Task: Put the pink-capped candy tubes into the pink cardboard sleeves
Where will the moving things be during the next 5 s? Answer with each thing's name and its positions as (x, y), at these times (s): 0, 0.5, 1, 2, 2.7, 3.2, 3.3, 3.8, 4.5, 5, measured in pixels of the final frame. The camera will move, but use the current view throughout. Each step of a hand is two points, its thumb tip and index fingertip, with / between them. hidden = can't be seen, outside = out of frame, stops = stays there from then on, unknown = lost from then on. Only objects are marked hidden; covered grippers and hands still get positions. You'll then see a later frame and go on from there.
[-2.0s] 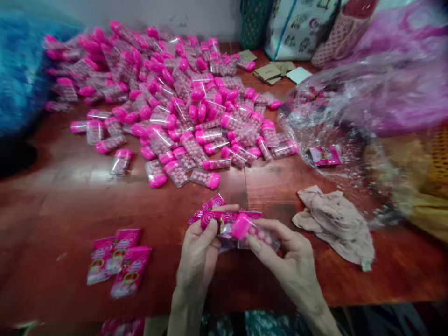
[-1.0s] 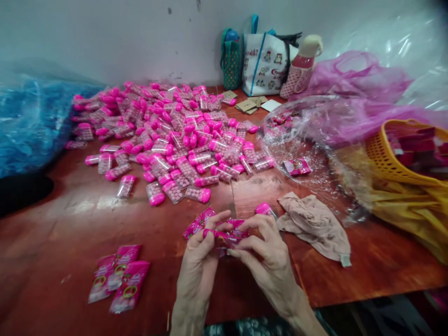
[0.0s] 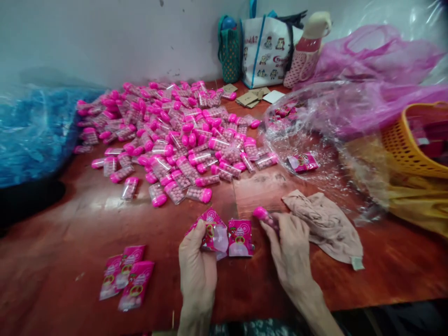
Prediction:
pink-capped candy tube: (267, 218) (253, 235) (251, 244) (247, 235) (248, 237) (246, 237) (246, 232) (242, 229) (241, 235) (235, 239)
pink printed sleeve: (216, 238) (223, 231) (224, 236) (224, 217) (224, 211) (218, 219) (224, 215) (228, 213) (230, 219) (223, 215)
left hand: (204, 220)/(203, 222) (208, 220)/(215, 223) (216, 219)/(224, 218) (226, 219)/(226, 211) (237, 229)/(242, 220) (229, 232)/(238, 221) (234, 228)/(240, 220) (241, 224)/(245, 220) (241, 232)/(246, 226) (229, 223)/(240, 221)
right hand: (266, 223)/(268, 221) (247, 242)/(247, 236) (245, 250)/(240, 248) (243, 242)/(239, 227) (244, 243)/(243, 231) (238, 245)/(232, 234) (240, 241)/(234, 228) (241, 236)/(236, 242) (238, 243)/(231, 235) (233, 254)/(226, 256)

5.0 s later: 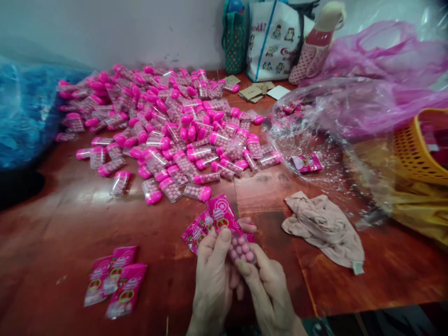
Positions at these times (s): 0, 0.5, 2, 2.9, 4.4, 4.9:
pink-capped candy tube: (239, 245) (236, 245) (234, 245) (227, 242) (223, 243) (222, 238)
pink printed sleeve: (225, 218) (225, 219) (222, 228) (219, 225) (218, 234) (219, 234)
left hand: (233, 227)/(244, 225) (221, 235)/(224, 252) (219, 233)/(234, 225) (216, 237)/(231, 232) (213, 238)/(218, 244) (211, 235)/(217, 232)
right hand: (237, 261)/(228, 263) (243, 255)/(230, 259) (232, 256)/(224, 257) (231, 247)/(223, 265) (222, 253)/(217, 270) (224, 257)/(230, 233)

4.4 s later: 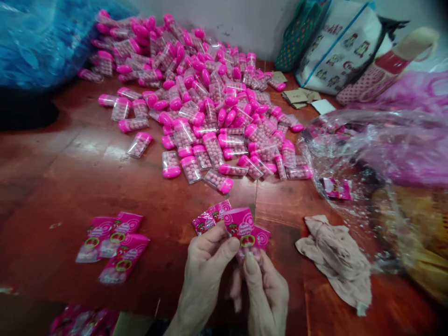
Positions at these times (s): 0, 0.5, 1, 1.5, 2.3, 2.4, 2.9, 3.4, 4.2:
pink-capped candy tube: (246, 245) (245, 239) (247, 240) (238, 246) (153, 214) (155, 213) hidden hidden hidden
pink printed sleeve: (242, 233) (242, 234) (244, 235) (236, 243) (152, 212) (154, 211) hidden hidden hidden
candy tube in pink sleeve: (95, 240) (95, 240) (95, 240) (95, 240) (95, 240) (84, 251) hidden hidden hidden
candy tube in pink sleeve: (121, 233) (121, 233) (121, 233) (121, 233) (121, 233) (89, 239) hidden hidden hidden
candy tube in pink sleeve: (124, 259) (124, 259) (124, 259) (124, 259) (124, 259) (138, 250) hidden hidden hidden
beige cloth: (336, 259) (336, 259) (336, 259) (336, 259) (336, 259) (336, 259) (336, 259) (333, 247) hidden
left hand: (240, 237)/(242, 244) (240, 234)/(245, 231) (246, 243)/(250, 243) (233, 247)/(233, 237) (144, 228)/(127, 204) (161, 227)/(146, 200) (48, 326)/(4, 305) unknown
right hand: (247, 256)/(233, 270) (242, 259)/(254, 237) (245, 257)/(254, 249) (241, 265)/(241, 256) (199, 291)/(189, 283) (185, 301)/(174, 295) (187, 307)/(182, 292) (339, 266)/(360, 245) unknown

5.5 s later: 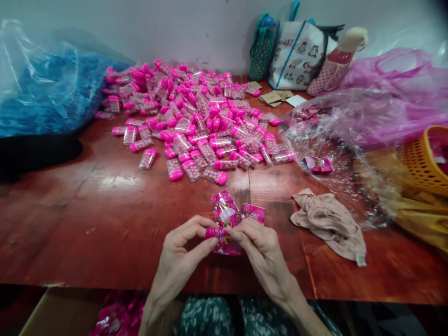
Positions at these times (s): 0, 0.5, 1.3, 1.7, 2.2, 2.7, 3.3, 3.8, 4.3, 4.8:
pink printed sleeve: (220, 234) (213, 226) (216, 232) (178, 215) (170, 212) (169, 209) (187, 213) (194, 207) (201, 209) (204, 210)
pink-capped candy tube: (191, 169) (191, 169) (191, 169) (191, 169) (191, 169) (192, 185) (215, 214) (223, 217) (230, 227) (229, 229)
left hand: (216, 240)/(216, 246) (205, 228)/(206, 231) (209, 222)/(216, 221) (171, 210)/(171, 209) (158, 207)/(157, 207) (154, 206)/(154, 206) (176, 206)/(177, 204) (201, 201)/(196, 198) (216, 209)/(205, 201) (217, 211)/(208, 203)
right hand: (233, 230)/(229, 246) (224, 244)/(230, 229) (221, 241)/(223, 245) (247, 209)/(250, 219) (197, 177)/(196, 175) (197, 198)/(186, 187) (210, 221)/(207, 200) (220, 228)/(218, 206) (224, 237)/(224, 218) (221, 238)/(224, 220)

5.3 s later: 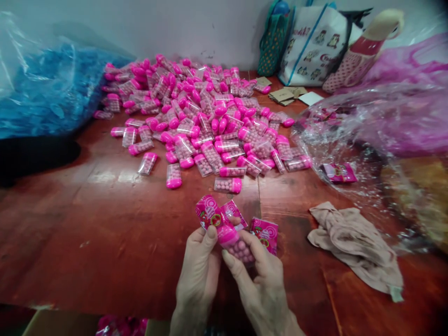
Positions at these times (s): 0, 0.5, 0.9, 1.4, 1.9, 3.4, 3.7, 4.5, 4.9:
pink printed sleeve: (211, 214) (208, 215) (206, 220) (202, 218) (204, 211) (216, 249) (203, 252) (206, 249) (196, 241)
pink-capped candy tube: (236, 245) (235, 244) (237, 245) (234, 241) (231, 244) (227, 267) stops
left hand: (216, 226)/(226, 222) (221, 232)/(224, 223) (215, 234)/(229, 226) (215, 227)/(225, 224) (207, 217)/(215, 216) (202, 247)/(205, 252) (183, 244)/(190, 252) (190, 244)/(197, 247) (180, 237)/(187, 243)
right hand: (228, 255)/(229, 235) (228, 255)/(227, 231) (228, 256)/(225, 233) (230, 252)/(225, 228) (229, 252)/(226, 234) (234, 241)/(219, 236) (247, 242)/(230, 224) (251, 245)/(238, 225) (214, 259)/(208, 269)

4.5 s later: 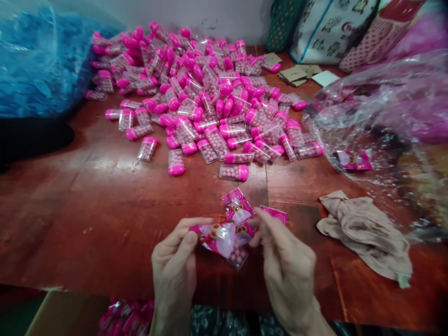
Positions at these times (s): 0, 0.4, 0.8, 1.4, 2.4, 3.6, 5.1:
pink printed sleeve: (214, 237) (204, 229) (210, 233) (172, 226) (207, 247) (202, 235) (206, 223)
pink-capped candy tube: (237, 255) (237, 255) (233, 251) (229, 246) hidden (235, 247) (234, 242)
left hand: (197, 231)/(205, 235) (186, 225)/(194, 231) (191, 228)/(201, 231) (161, 220)/(172, 214) (192, 229)/(202, 222) (194, 224)/(201, 214) (212, 233)/(222, 231)
right hand: (262, 234)/(248, 213) (224, 247)/(217, 258) (207, 249)/(207, 244) (234, 262)/(226, 264) (211, 261)/(218, 276) (227, 248)/(228, 242) (222, 250)/(220, 242)

